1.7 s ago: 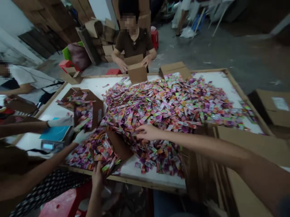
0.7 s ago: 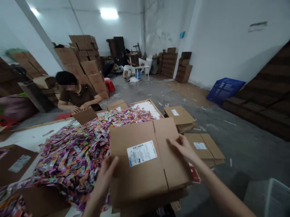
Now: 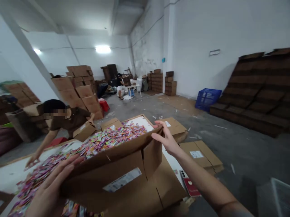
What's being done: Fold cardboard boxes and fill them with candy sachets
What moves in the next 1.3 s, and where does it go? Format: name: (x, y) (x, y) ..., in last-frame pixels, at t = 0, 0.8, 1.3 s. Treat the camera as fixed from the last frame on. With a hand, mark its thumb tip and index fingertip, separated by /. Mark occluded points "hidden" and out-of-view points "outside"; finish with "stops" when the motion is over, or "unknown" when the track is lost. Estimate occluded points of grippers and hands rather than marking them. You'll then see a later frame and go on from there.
brown cardboard box with white label: (116, 175) (137, 166) (140, 166)
left hand: (80, 161)/(81, 154) (118, 151)/(115, 140) (141, 156)/(140, 129)
right hand: (151, 136)/(152, 124) (161, 136)/(154, 125) (155, 147)/(165, 129)

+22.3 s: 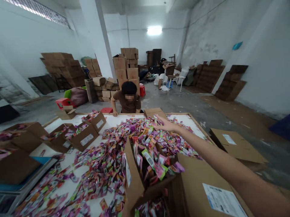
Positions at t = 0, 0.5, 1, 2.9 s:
right hand: (154, 127)/(152, 117) (159, 108)/(158, 107) (128, 167)/(125, 165) (103, 189)/(99, 184)

